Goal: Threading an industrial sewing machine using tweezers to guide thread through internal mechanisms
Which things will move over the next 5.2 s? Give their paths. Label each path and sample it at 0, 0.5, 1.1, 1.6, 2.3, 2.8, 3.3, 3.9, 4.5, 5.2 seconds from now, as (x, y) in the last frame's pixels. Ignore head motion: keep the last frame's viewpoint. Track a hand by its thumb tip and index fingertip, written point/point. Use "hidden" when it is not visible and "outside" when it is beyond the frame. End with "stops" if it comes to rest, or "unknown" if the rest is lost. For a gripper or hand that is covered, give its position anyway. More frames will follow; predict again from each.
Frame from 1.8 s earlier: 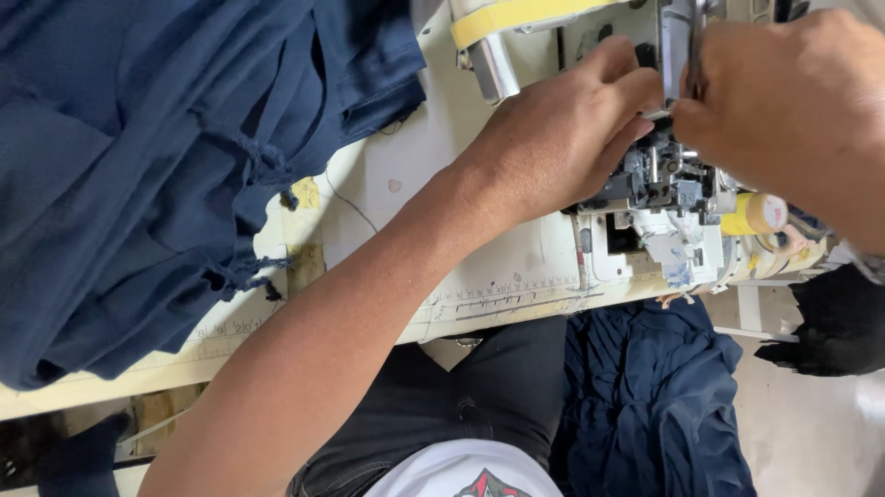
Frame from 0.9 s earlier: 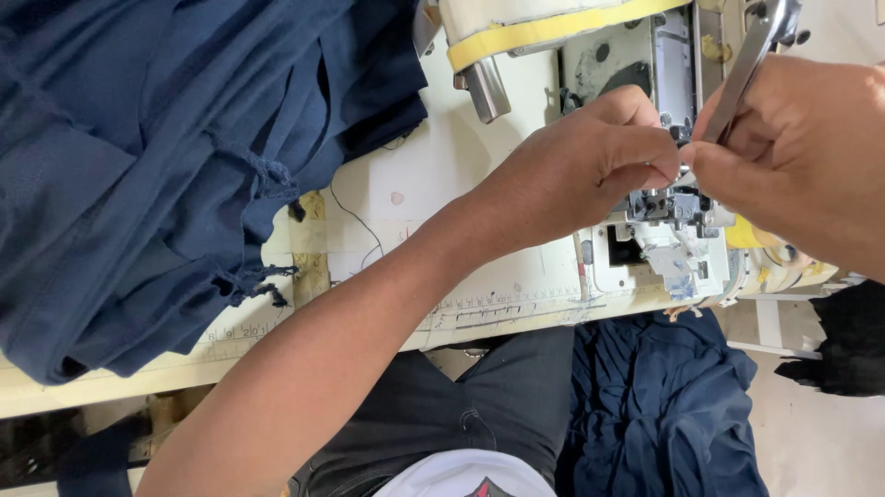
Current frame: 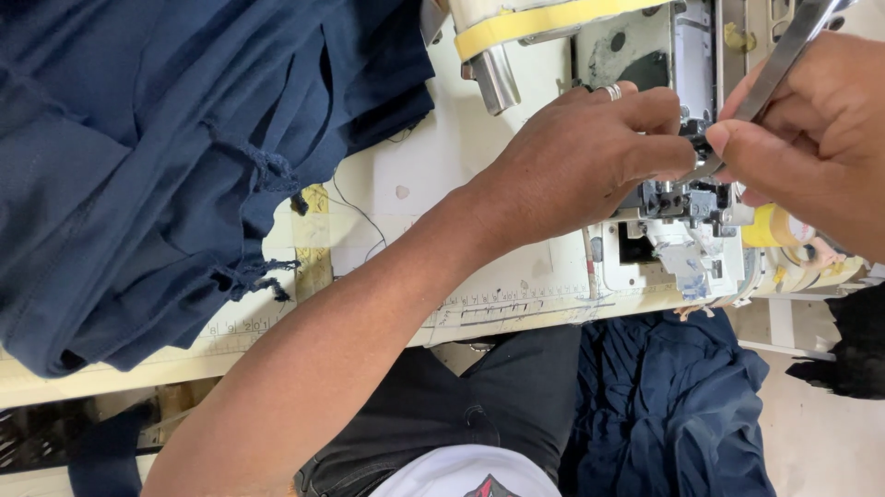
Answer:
metal tweezers: (772, 76) (768, 77) (750, 52) (706, 59) (705, 56) (706, 58) (706, 57) (704, 54) (701, 55) (709, 55)
left hand: (651, 146)/(680, 167) (653, 146)/(675, 171) (661, 130)/(669, 111) (657, 122)/(639, 126) (651, 134)/(640, 131) (653, 139)/(643, 132) (654, 145)/(644, 136) (654, 147)/(650, 134) (650, 148)/(648, 133) (660, 147)/(648, 139)
right hand: (712, 128)/(723, 134) (714, 126)/(724, 133) (721, 96)/(747, 123) (694, 93)/(736, 93) (698, 87)/(735, 101) (694, 90)/(735, 99) (697, 86)/(732, 91) (698, 88)/(737, 106) (683, 94)/(736, 107) (696, 115)/(743, 128)

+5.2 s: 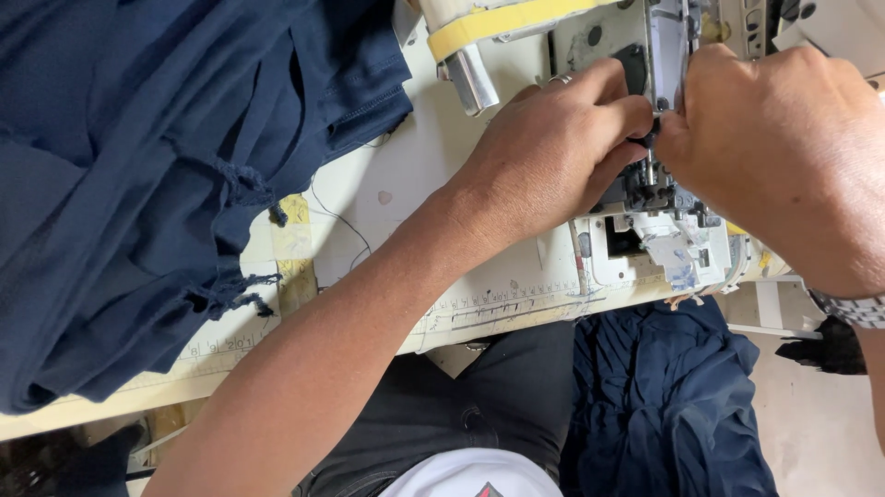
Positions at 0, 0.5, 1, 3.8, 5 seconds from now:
metal tweezers: (689, 48) (816, 354) hidden hidden hidden
left hand: (645, 142)/(633, 135) (681, 259)/(685, 250) (632, 247)/(654, 232) (671, 118)/(665, 129) (611, 143)/(659, 155)
right hand: (678, 108)/(725, 120) (733, 343)/(713, 335) outside (770, 321)/(735, 316) (708, 209)/(709, 214)

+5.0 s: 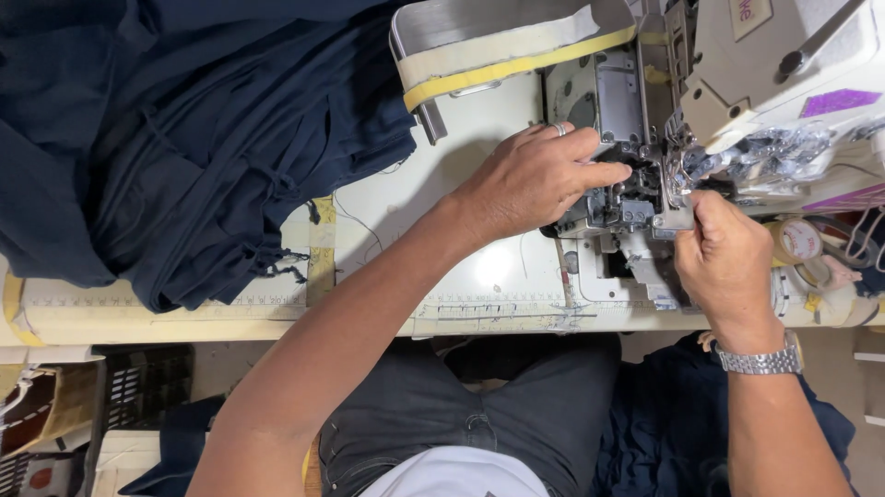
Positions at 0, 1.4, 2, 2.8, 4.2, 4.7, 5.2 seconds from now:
metal tweezers: hidden (752, 316) (845, 371) hidden outside outside outside
left hand: (575, 163)/(617, 171) (716, 296)/(721, 299) (683, 287)/(716, 279) (694, 289)/(698, 296) (726, 297)/(729, 309) (700, 309)/(717, 316) (714, 309)/(722, 306)
right hand: (700, 229)/(697, 232) (739, 326)/(735, 313) (810, 370)/(794, 370) outside outside outside outside

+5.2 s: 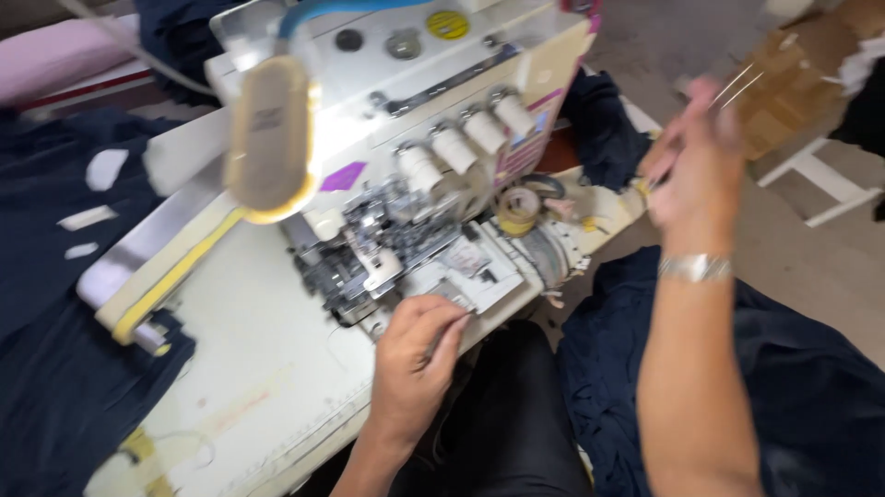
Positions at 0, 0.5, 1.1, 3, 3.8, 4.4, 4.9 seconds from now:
metal tweezers: (719, 102) (498, 307) (499, 320) (443, 248) (445, 250) (443, 245) (447, 241)
left hand: (463, 319)/(468, 312) (426, 309)/(433, 304) (437, 303)/(445, 301) unknown
right hand: (698, 95)/(684, 89) (496, 330)/(492, 279) (502, 331)/(491, 294) (438, 248)/(439, 262) (434, 248)/(431, 262) (440, 244)/(443, 261) (445, 240)/(448, 259)

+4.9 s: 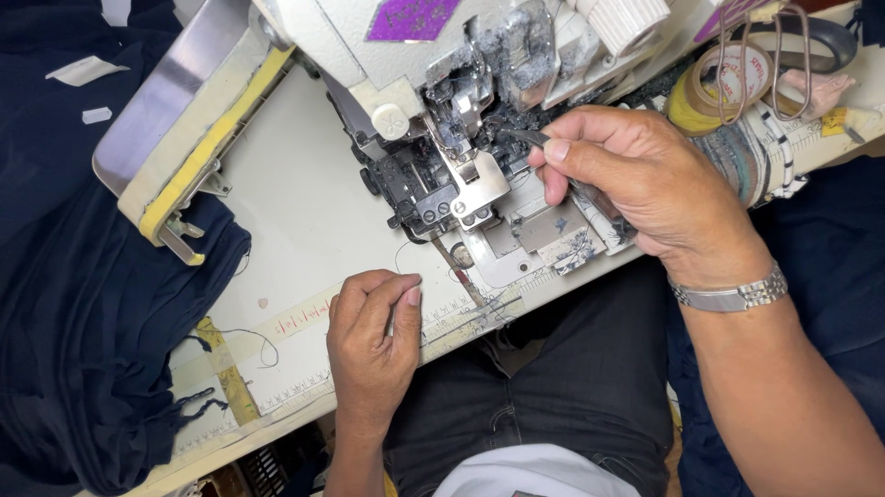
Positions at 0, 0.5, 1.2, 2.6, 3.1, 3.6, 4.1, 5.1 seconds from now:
metal tweezers: (550, 146) (548, 147) (548, 150) (550, 155) (605, 237) (583, 265) (615, 279) (597, 211)
left hand: (413, 290)/(414, 279) (415, 290)/(416, 280) (415, 290)/(416, 280) (414, 292)/(416, 282) (530, 290)/(522, 245) (534, 267)/(546, 258) (540, 271)/(550, 267) (524, 308)/(489, 247)
right hand: (546, 144)/(547, 176) (544, 146)/(543, 173) (545, 149)/(544, 180) (546, 160)/(543, 186) (600, 244)/(586, 249) (582, 275)/(566, 268) (591, 292)/(585, 258) (597, 226)/(591, 248)

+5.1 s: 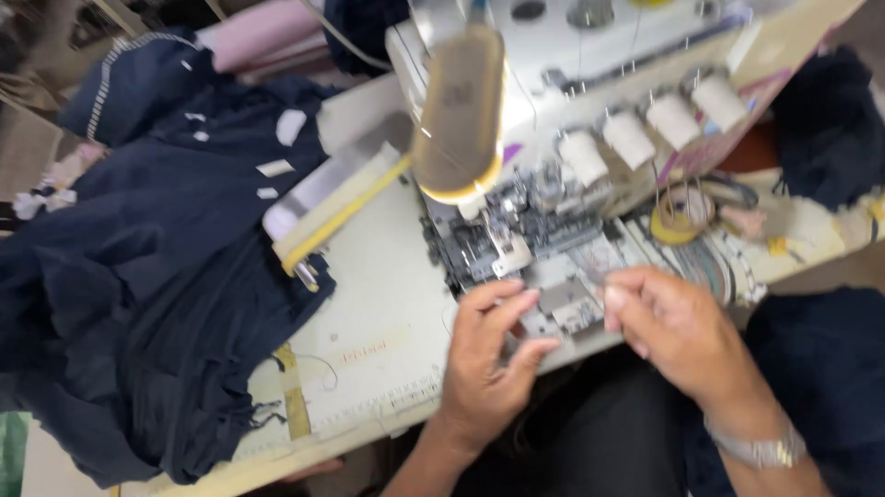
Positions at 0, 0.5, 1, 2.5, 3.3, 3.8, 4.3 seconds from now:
metal tweezers: (608, 287) (579, 243) (572, 240) (572, 232) (593, 235) (598, 245) (578, 229)
left hand: (553, 341)/(531, 293) (468, 326)/(467, 308) (480, 326)/(480, 311) (481, 326)/(483, 313) (480, 328)/(483, 316) (483, 328)/(486, 320) (479, 323)/(481, 312)
right hand: (608, 298)/(605, 316) (567, 240)/(567, 258) (561, 237)/(563, 265) (571, 232)/(565, 258) (591, 242)/(587, 263) (598, 255)/(591, 264) (578, 234)/(569, 242)

